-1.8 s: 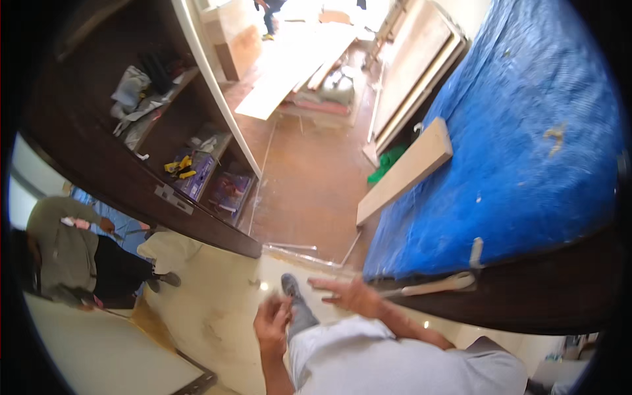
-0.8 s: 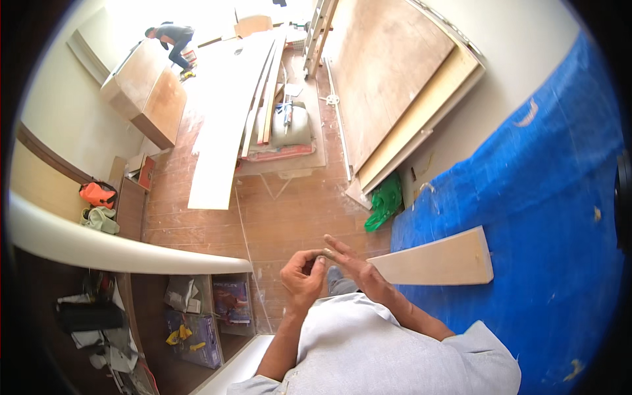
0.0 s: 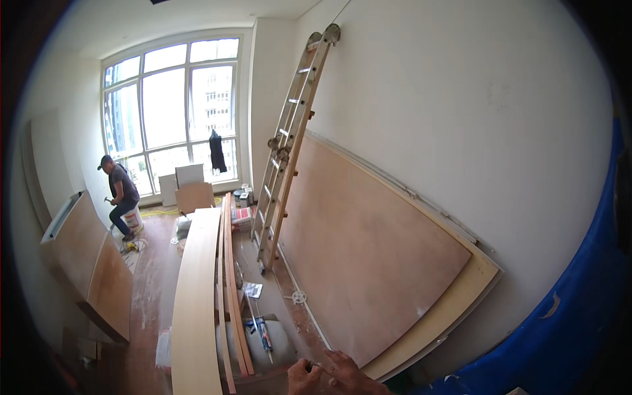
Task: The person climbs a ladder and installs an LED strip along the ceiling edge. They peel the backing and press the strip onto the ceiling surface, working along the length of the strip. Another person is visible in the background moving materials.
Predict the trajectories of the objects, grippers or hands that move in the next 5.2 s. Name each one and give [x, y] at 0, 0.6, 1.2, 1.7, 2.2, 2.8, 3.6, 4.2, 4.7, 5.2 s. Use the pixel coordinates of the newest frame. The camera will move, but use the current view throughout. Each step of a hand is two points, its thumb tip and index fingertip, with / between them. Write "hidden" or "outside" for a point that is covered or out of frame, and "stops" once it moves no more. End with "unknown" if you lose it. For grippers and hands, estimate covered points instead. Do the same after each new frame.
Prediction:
left hand: [318, 366]/[311, 369] [271, 299]/[274, 303] [262, 246]/[266, 250] [240, 217]/[241, 215] [224, 189]/[228, 190] [241, 179]/[241, 182] [252, 174]/[255, 178] [241, 167]/[242, 169] [230, 169]/[230, 170] [231, 168]/[230, 171]
right hand: [328, 384]/[318, 365] [305, 303]/[307, 302] [300, 252]/[297, 257] [279, 223]/[280, 235] [276, 207]/[276, 219] [294, 208]/[293, 219] [297, 200]/[295, 205] [310, 115]/[311, 110] unknown

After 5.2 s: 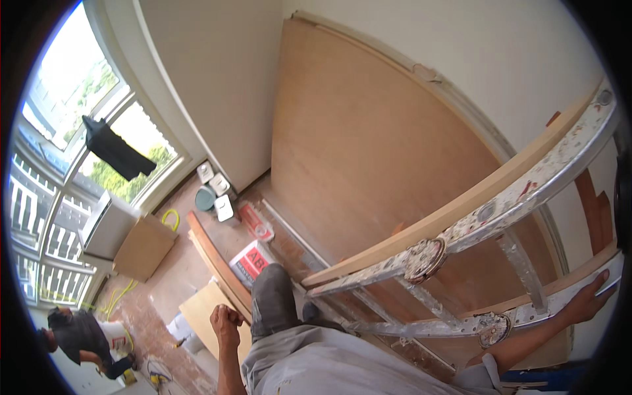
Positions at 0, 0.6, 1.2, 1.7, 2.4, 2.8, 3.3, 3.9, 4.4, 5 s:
left hand: [221, 303]/[229, 312] [224, 153]/[227, 165] outside unknown

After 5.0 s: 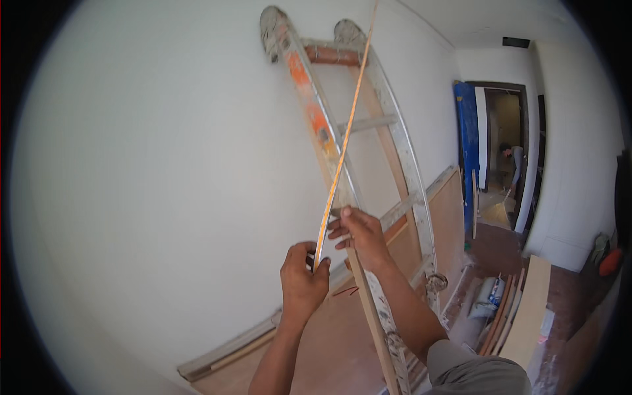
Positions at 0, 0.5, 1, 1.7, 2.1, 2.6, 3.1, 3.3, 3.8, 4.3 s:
yellow LED strip with red wire: [329, 205] [341, 231] [348, 211] [354, 196] [353, 204] [351, 206] [354, 202] [354, 197] [351, 202] [349, 202]
long thin aluminum channel: [339, 173] [349, 197] [352, 190] [357, 180] stops
left hand: [324, 260]/[314, 249] [343, 257]/[337, 268] [347, 230]/[345, 244] [352, 220]/[349, 232] [350, 218]/[347, 233] [350, 221]/[348, 234] [346, 225]/[348, 228] stops
right hand: [345, 209]/[333, 216] [347, 212]/[343, 225] [352, 207]/[348, 218] [351, 202]/[352, 214] [359, 199]/[352, 209] [355, 201]/[354, 211] [351, 205]/[353, 215] [352, 206]/[353, 217] [348, 208]/[351, 224] [354, 190]/[351, 201]

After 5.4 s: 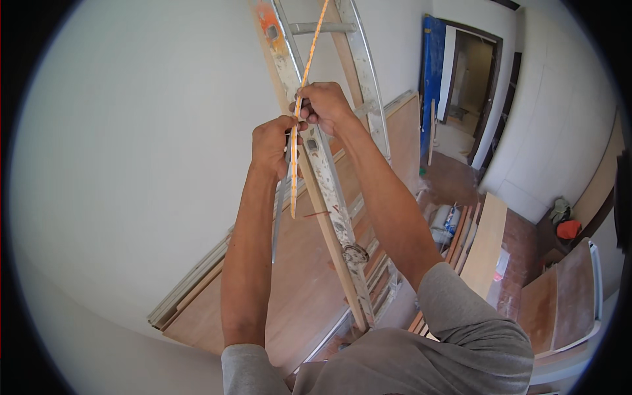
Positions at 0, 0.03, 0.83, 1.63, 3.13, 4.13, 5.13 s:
yellow LED strip with red wire: [298, 104] [299, 103] [304, 96] [304, 90] [303, 75] [306, 80] [311, 89]
long thin aluminum channel: [305, 79] [305, 79] [303, 80] [309, 70] [311, 51] [312, 57] [316, 66]
left hand: [296, 118]/[300, 122] [296, 117]/[300, 122] [304, 118]/[298, 128] [299, 99]/[305, 105] [300, 93]/[306, 104] [304, 95]/[298, 98] [312, 99]/[306, 102]
right hand: [301, 93]/[299, 97] [301, 93]/[299, 97] [305, 92]/[297, 100] [300, 98]/[306, 100] [320, 71]/[316, 81] [308, 71]/[306, 77] [315, 81]/[313, 87]

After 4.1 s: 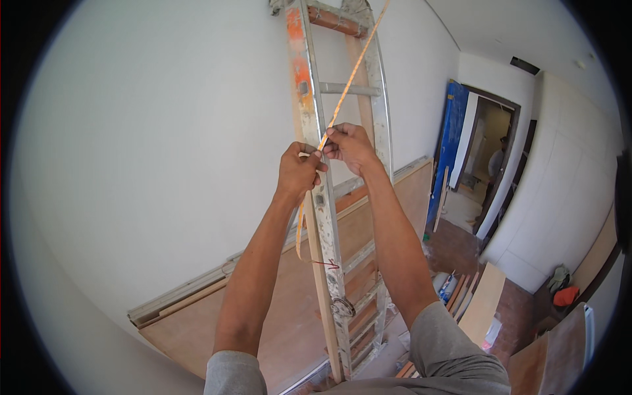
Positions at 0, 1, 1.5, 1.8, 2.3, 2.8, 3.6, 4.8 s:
yellow LED strip with red wire: [325, 138] [328, 147] [331, 144] [329, 149] [331, 145] [327, 157] [330, 158] [334, 159]
long thin aluminum channel: [335, 118] [337, 127] [339, 123] [339, 122] [338, 127] [338, 129] [336, 142] [341, 141]
left hand: [321, 153]/[315, 154] [327, 157]/[321, 159] [328, 159]/[323, 159] [328, 159]/[323, 160] [325, 160]/[324, 160] [324, 163]/[323, 161] [325, 175]/[323, 172] [331, 160]/[335, 168]
right hand: [328, 130]/[326, 134] [333, 141]/[331, 146] [327, 140]/[328, 146] [328, 139]/[329, 144] [329, 140]/[330, 146] [326, 149]/[327, 154] [329, 163]/[331, 165] [329, 169]/[324, 174]

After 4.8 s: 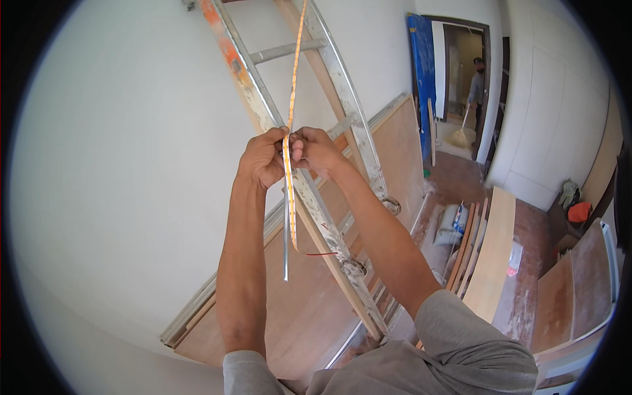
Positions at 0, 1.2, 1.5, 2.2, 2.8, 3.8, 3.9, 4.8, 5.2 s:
yellow LED strip with red wire: [289, 123] [288, 137] [289, 138] [286, 144] [292, 145] [287, 151] [287, 151] [293, 148] [296, 147]
long thin aluminum channel: [291, 104] [289, 117] [288, 116] [287, 116] [291, 113] [288, 127] [289, 126] [293, 128] [295, 125]
left hand: [285, 126]/[292, 133] [287, 159]/[284, 165] [291, 155]/[290, 161] [288, 156]/[287, 163] [293, 154]/[291, 160] [291, 159]/[290, 167] [289, 161]/[291, 171] [295, 166]/[294, 172] [297, 164]/[297, 172]
right hand: [290, 135]/[287, 141] [287, 131]/[288, 136] [284, 130]/[286, 136] [284, 134]/[285, 136] [276, 129]/[286, 135] [286, 145]/[289, 140] [286, 144]/[289, 139] [292, 149]/[297, 150] [294, 146]/[300, 150]

